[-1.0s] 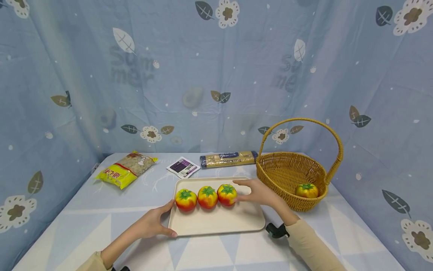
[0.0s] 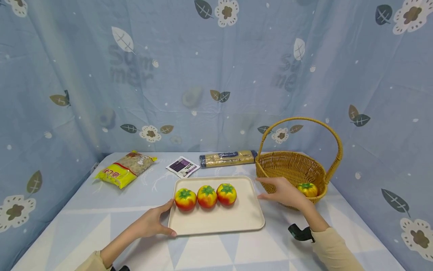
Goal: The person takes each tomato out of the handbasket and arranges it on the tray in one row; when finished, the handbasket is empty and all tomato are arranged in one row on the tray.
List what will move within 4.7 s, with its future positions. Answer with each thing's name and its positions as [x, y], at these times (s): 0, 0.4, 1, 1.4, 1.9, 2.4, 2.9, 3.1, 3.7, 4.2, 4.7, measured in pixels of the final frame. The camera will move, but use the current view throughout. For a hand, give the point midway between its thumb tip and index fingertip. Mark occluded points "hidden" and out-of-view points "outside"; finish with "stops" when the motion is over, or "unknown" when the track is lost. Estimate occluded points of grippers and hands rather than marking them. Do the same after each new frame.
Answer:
red-yellow tomato with green top: [307, 190] [307, 190] [307, 190] [307, 190] [307, 190] [307, 190] [306, 188] [303, 185] [294, 176] [284, 174] [268, 177]
right hand: [254, 189] [265, 187] [286, 182] [297, 181] [304, 185] [303, 189] [302, 187] [300, 183] [291, 175] [281, 174] [266, 177]

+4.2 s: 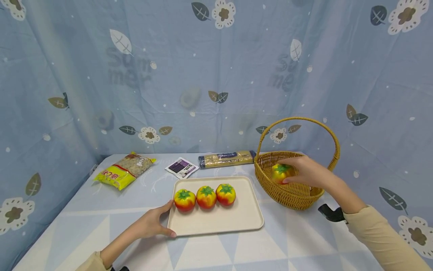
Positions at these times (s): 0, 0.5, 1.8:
red-yellow tomato with green top: [281, 174] [266, 177] hidden
right hand: [279, 174] [265, 176] unknown

